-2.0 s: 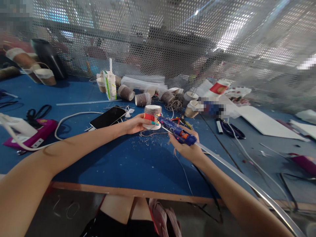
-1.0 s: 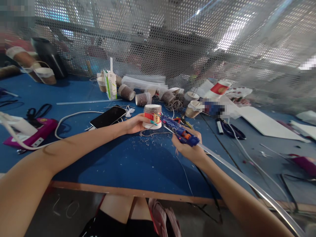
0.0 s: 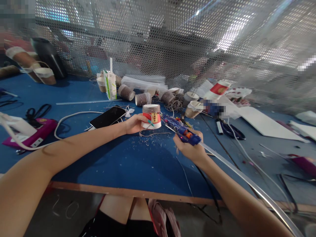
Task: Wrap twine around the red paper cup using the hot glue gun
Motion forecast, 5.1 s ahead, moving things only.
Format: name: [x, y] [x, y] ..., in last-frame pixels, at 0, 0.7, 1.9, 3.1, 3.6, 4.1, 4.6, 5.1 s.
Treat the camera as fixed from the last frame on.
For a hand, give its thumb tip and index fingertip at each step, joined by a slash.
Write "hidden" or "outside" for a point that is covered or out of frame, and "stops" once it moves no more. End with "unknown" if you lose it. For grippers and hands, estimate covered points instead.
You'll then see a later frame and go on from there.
blue hot glue gun: [182, 131] [183, 130] [184, 130] [179, 124] stops
length of brown twine: [151, 134] [151, 134] [151, 134] [155, 133] [170, 120] [171, 120] [164, 132] [163, 135]
left hand: [148, 122]/[159, 115] [146, 121]/[157, 116] [143, 122]/[158, 117] [158, 119]/[157, 112] [155, 119]/[157, 117] [147, 110]/[156, 121] [149, 112]/[156, 124] [150, 114]/[157, 127]
right hand: [175, 134]/[184, 142] [172, 132]/[171, 136] [172, 132]/[178, 139] [156, 139]/[165, 136] [177, 123]/[184, 127] [186, 119]/[191, 122] [187, 124]/[190, 130] [174, 142]/[174, 140]

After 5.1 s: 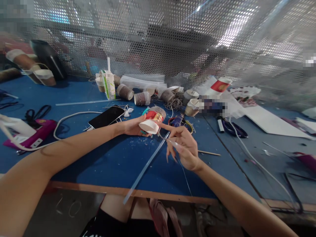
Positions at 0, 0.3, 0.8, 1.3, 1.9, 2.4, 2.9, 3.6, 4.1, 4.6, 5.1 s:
length of brown twine: [162, 134] [159, 140] [160, 144] [160, 144] [160, 143] [162, 145] [163, 145] [163, 143] [163, 143] [163, 141] [166, 131]
left hand: [148, 113]/[157, 126] [149, 124]/[157, 124] [150, 126]/[156, 123] [151, 133]/[159, 125] [146, 133]/[160, 125] [147, 133]/[159, 125] [148, 133]/[159, 126] [156, 133]/[161, 125] [155, 133]/[160, 125] [152, 132]/[159, 121] [152, 126]/[156, 115]
right hand: [173, 141]/[172, 139] [181, 131]/[177, 133] [193, 120]/[191, 127] [177, 130]/[176, 136] [184, 124]/[179, 132] [195, 121]/[191, 130] [191, 122]/[183, 132] [167, 143]/[166, 145] [182, 132]/[173, 139] [169, 142]/[167, 149] [191, 121]/[184, 134]

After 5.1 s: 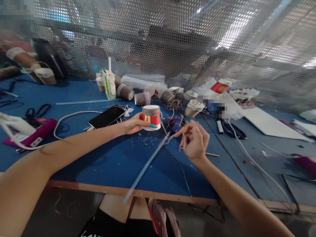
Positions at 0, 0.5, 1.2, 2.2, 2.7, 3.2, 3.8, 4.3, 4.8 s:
red paper cup partly wrapped in twine: [151, 118] [153, 117] [152, 119] [152, 116] [144, 106] [149, 112] [152, 116] stops
blue hot glue gun: [177, 125] [177, 125] [177, 125] [177, 125] [177, 127] [196, 114] [186, 130] [183, 125] [185, 129]
length of brown twine: [165, 132] [159, 140] [160, 140] [161, 136] [144, 133] [143, 133] [143, 136] stops
left hand: [152, 126]/[156, 115] [149, 122]/[158, 118] [145, 123]/[157, 119] [151, 123]/[154, 113] [138, 113]/[153, 110] [145, 119]/[156, 115] [150, 122]/[157, 118] [151, 121]/[156, 117] [153, 121]/[157, 119]
right hand: [191, 122]/[184, 134] [189, 126]/[188, 132] [194, 118]/[191, 125] [185, 120]/[184, 132] [183, 139]/[181, 129] [187, 120]/[187, 117] [176, 133]/[176, 135] [175, 129]/[176, 132] [175, 131]/[176, 131]

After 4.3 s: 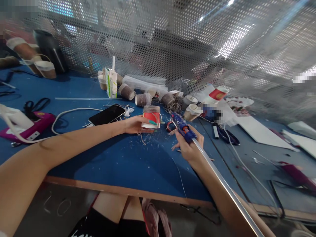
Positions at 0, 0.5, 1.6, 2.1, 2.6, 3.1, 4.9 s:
blue hot glue gun: [183, 128] [185, 132] [180, 134] [182, 135] [183, 133] [183, 125] [185, 130]
length of brown twine: [141, 136] [143, 137] [142, 138] [142, 138] [142, 138] [142, 136] [165, 126]
left hand: [151, 122]/[156, 119] [153, 122]/[157, 121] [151, 126]/[157, 122] [148, 124]/[156, 119] [145, 124]/[159, 118] [148, 122]/[158, 116] [144, 112]/[159, 122]
right hand: [175, 132]/[175, 135] [174, 134]/[175, 134] [170, 136]/[174, 143] [172, 136]/[175, 143] [173, 136]/[180, 142] [178, 128]/[184, 131] [201, 125]/[204, 123]

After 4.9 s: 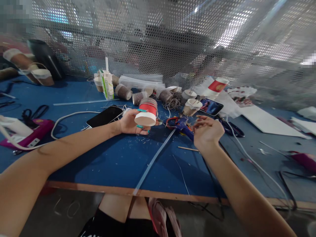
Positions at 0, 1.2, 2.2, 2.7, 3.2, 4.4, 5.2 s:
red paper cup partly wrapped in twine: [147, 113] [152, 122] [152, 123] [150, 121] [153, 122] [150, 120] [150, 120]
length of brown twine: [163, 123] [158, 132] stops
left hand: [140, 111]/[157, 119] [148, 128]/[158, 125] [147, 130]/[157, 126] [144, 127]/[158, 122] [145, 124]/[158, 122] [147, 131]/[156, 122] [145, 127]/[156, 121]
right hand: [200, 118]/[203, 116] [173, 132]/[170, 139] [177, 131]/[172, 138] unknown

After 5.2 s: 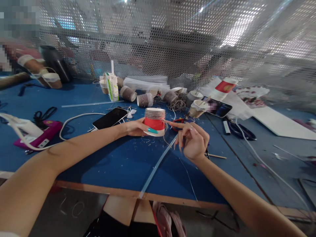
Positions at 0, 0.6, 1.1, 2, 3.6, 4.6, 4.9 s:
red paper cup partly wrapped in twine: [155, 122] [153, 122] [152, 124] [152, 123] [154, 120] [156, 118] [151, 113]
length of brown twine: [165, 134] [165, 134] [164, 134] [165, 134] [165, 126] [168, 128] [163, 119]
left hand: [150, 130]/[161, 123] [150, 132]/[163, 123] [147, 132]/[162, 126] [147, 130]/[162, 126] [152, 127]/[161, 121] [150, 125]/[161, 119] [145, 117]/[158, 116]
right hand: [188, 125]/[183, 138] [178, 131]/[176, 137] [194, 120]/[191, 128] [181, 142]/[174, 147] [184, 134]/[173, 129] [175, 130]/[175, 134] [193, 130]/[207, 126]

